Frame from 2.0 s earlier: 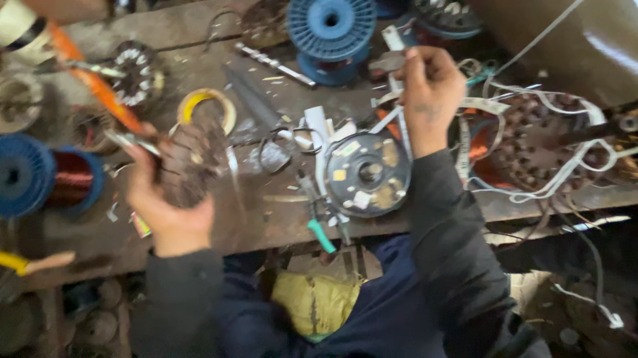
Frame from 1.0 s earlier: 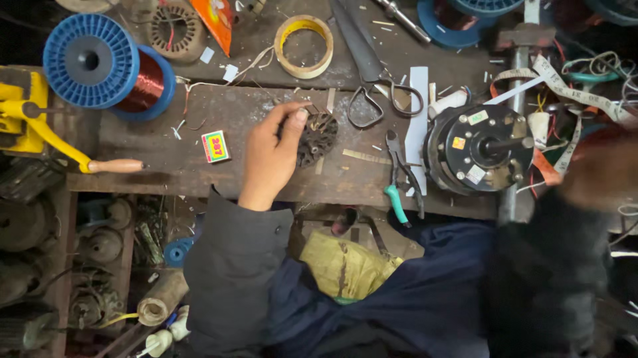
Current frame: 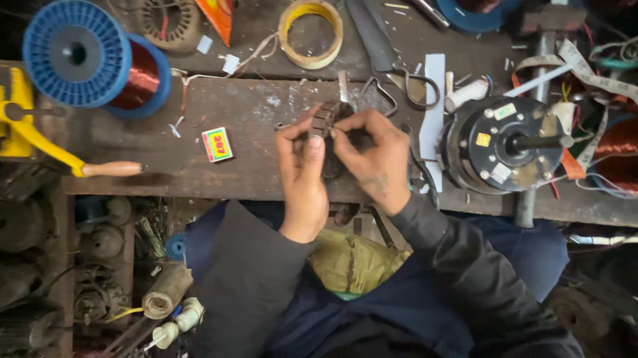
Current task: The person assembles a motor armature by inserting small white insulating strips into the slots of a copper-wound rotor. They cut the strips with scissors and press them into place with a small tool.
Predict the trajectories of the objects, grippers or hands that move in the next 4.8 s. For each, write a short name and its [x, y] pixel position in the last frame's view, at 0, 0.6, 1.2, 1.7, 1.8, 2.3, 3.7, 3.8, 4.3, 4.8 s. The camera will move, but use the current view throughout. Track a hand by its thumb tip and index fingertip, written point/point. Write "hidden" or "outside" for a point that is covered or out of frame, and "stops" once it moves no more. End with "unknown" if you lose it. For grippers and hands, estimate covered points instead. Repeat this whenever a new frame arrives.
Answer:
dark slotted motor core with shaft: [329, 134] [334, 123] [333, 136] [335, 154] [331, 167] [320, 168] [319, 141] [323, 141] [314, 162] [316, 153]
green-handled cutting pliers: [421, 169] [421, 169] [421, 169] [421, 169] [421, 169] [421, 169] hidden hidden [397, 178] [392, 212]
left hand: [317, 139]/[310, 123] [306, 132]/[307, 115] [241, 92]/[228, 67] [336, 166]/[345, 138] [321, 178]/[335, 152] [324, 186]/[322, 162] [305, 133]/[294, 99] [306, 134]/[308, 99] [319, 136]/[320, 107] [342, 124]/[317, 113]
right hand: [338, 133]/[345, 127] [331, 148]/[341, 117] [333, 160]/[335, 128] [345, 167]/[359, 122] [337, 183]/[345, 151] [337, 185]/[344, 160] [374, 169]/[372, 134] [386, 153]/[385, 121] [387, 201]/[402, 178] [390, 227]/[405, 215]

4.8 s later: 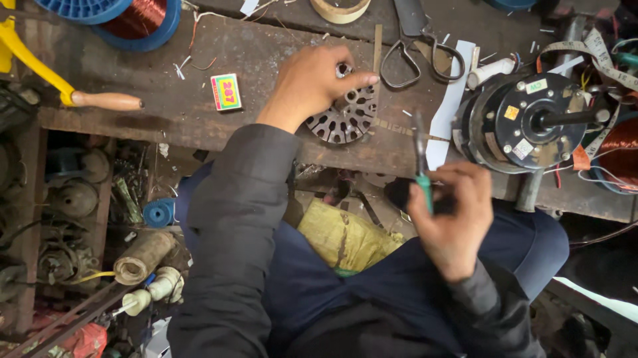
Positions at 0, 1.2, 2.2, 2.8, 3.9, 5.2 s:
dark slotted motor core with shaft: [342, 110] [349, 106] [348, 113] [347, 112] [349, 72] [351, 46]
green-handled cutting pliers: [423, 169] [457, 231] [365, 175] [357, 187] [369, 80] [375, 66]
left hand: [376, 80]/[347, 70] [376, 75]/[349, 60] [381, 85]/[354, 62] [380, 80]/[353, 62] [344, 24]/[333, 25] outside
right hand: [414, 187]/[431, 175] [391, 212]/[456, 179] [360, 195]/[382, 141] [347, 205]/[358, 154] [389, 124]/[413, 88] [424, 169]/[454, 136]

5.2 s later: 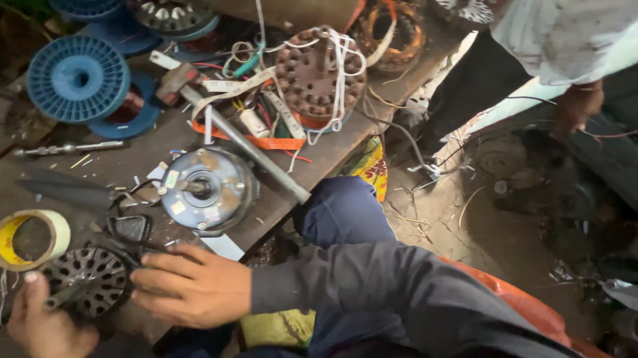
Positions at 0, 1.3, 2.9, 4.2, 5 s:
dark slotted motor core with shaft: [85, 282] [93, 258] [86, 75] hidden hidden
reddish-brown slotted motor core with shaft: hidden hidden outside [104, 297] [100, 302]
green-handled cutting pliers: [128, 255] [157, 258] stops
long white insulating strip: [204, 231] [204, 231] [204, 231] [190, 201] [135, 282]
left hand: [33, 275]/[48, 265] [42, 256]/[47, 254] unknown
right hand: [166, 315]/[135, 296] [573, 153]/[596, 133] [198, 327]/[188, 327] [233, 284]/[200, 259] [213, 324]/[220, 305]

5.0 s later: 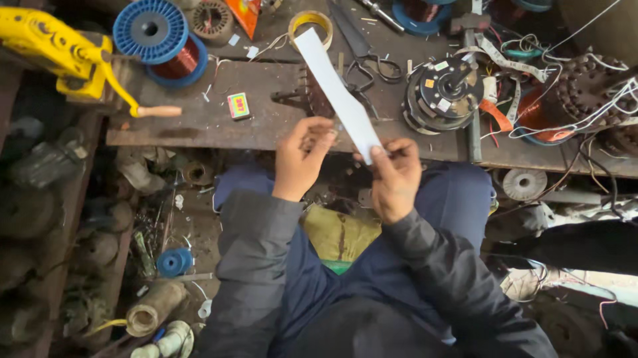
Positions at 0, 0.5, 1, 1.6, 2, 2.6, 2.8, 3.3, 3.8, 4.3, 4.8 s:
large black scissors: [363, 52] [363, 52] [363, 52] [363, 52] [363, 52] [356, 44] [376, 34] [359, 132] [364, 145] [378, 135] [378, 137]
long white insulating strip: [338, 95] [340, 23] [356, 47] [349, 57] [264, 28] [301, 21] [298, 16] [334, 30] [339, 33] [371, 50] [369, 48]
left hand: [331, 134]/[328, 124] [297, 39]/[288, 30] [315, 90]/[302, 76] [303, 92]/[291, 76] [306, 73]/[287, 63] [311, 59]/[297, 27] [311, 59]/[294, 22] [333, 75]/[324, 33] [330, 75]/[321, 34] [352, 95]/[349, 53] [353, 95]/[349, 53]
right hand: [376, 151]/[389, 147] [341, 67]/[351, 62] [344, 84]/[344, 77] [350, 87]/[349, 72] [353, 75]/[347, 51] [360, 61]/[369, 26] [365, 58]/[390, 25] [352, 154]/[343, 134] [345, 165]/[348, 152] [354, 152]/[359, 136] [355, 151]/[359, 139]

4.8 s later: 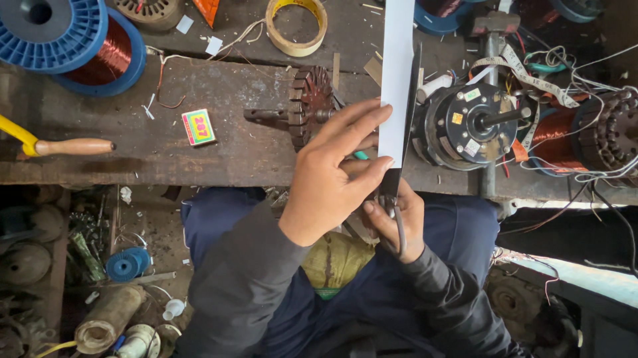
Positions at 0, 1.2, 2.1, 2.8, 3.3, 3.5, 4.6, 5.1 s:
large black scissors: [393, 179] [362, 182] [359, 184] [363, 181] [388, 120] [386, 97] [376, 104] [393, 108]
long white insulating strip: [397, 70] [435, 89] [383, 112] stops
small white insulating piece: hidden hidden [327, 113] [312, 126] [318, 109] [314, 122] hidden hidden
left hand: [386, 162]/[388, 108] [330, 124]/[328, 104] [332, 121]/[320, 86] [325, 132]/[311, 127] [329, 136]/[313, 115] [334, 111]/[332, 98] [224, 126]/[219, 126] [352, 153]/[353, 126]
right hand: [369, 205]/[370, 182] [346, 230]/[347, 199] [345, 230]/[346, 197] [343, 214]/[353, 182] [372, 143]/[396, 134] [377, 130]/[380, 126] [372, 140]/[381, 131] [387, 134]/[408, 111]

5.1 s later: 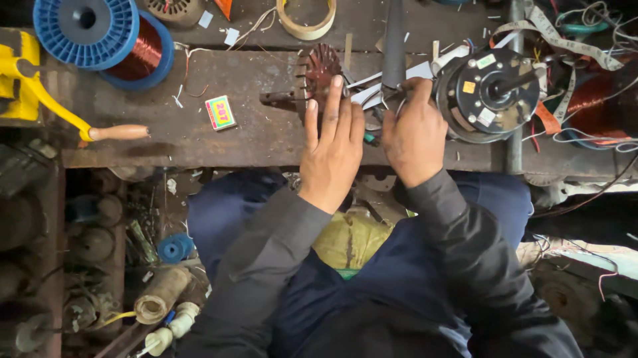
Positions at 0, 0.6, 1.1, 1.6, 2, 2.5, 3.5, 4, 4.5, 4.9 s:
large black scissors: [393, 82] [446, 120] [368, 145] [368, 139] [364, 139] [383, 124] [375, 36] stops
long white insulating strip: [384, 87] [392, 103] outside [384, 32] [392, 31] [391, 47] stops
small white insulating piece: hidden hidden hidden hidden hidden [331, 47] [323, 82] [318, 92] [307, 94] [310, 94]
left hand: [354, 129]/[354, 103] [342, 118]/[350, 105] [263, 27]/[243, 0] [330, 60]/[324, 36] [331, 59]/[326, 36] [328, 57]/[321, 36] [314, 81]/[314, 64] [280, 79]/[281, 71] [290, 101]/[298, 87] [292, 102]/[297, 86]
right hand: [390, 110]/[409, 84] [471, 152]/[423, 117] [371, 191]/[350, 147] [351, 184]/[350, 144] [350, 181]/[345, 142] [361, 164]/[369, 121] [324, 103]/[319, 55] [325, 102]/[329, 84] [319, 105]/[316, 87] [325, 102]/[324, 81]

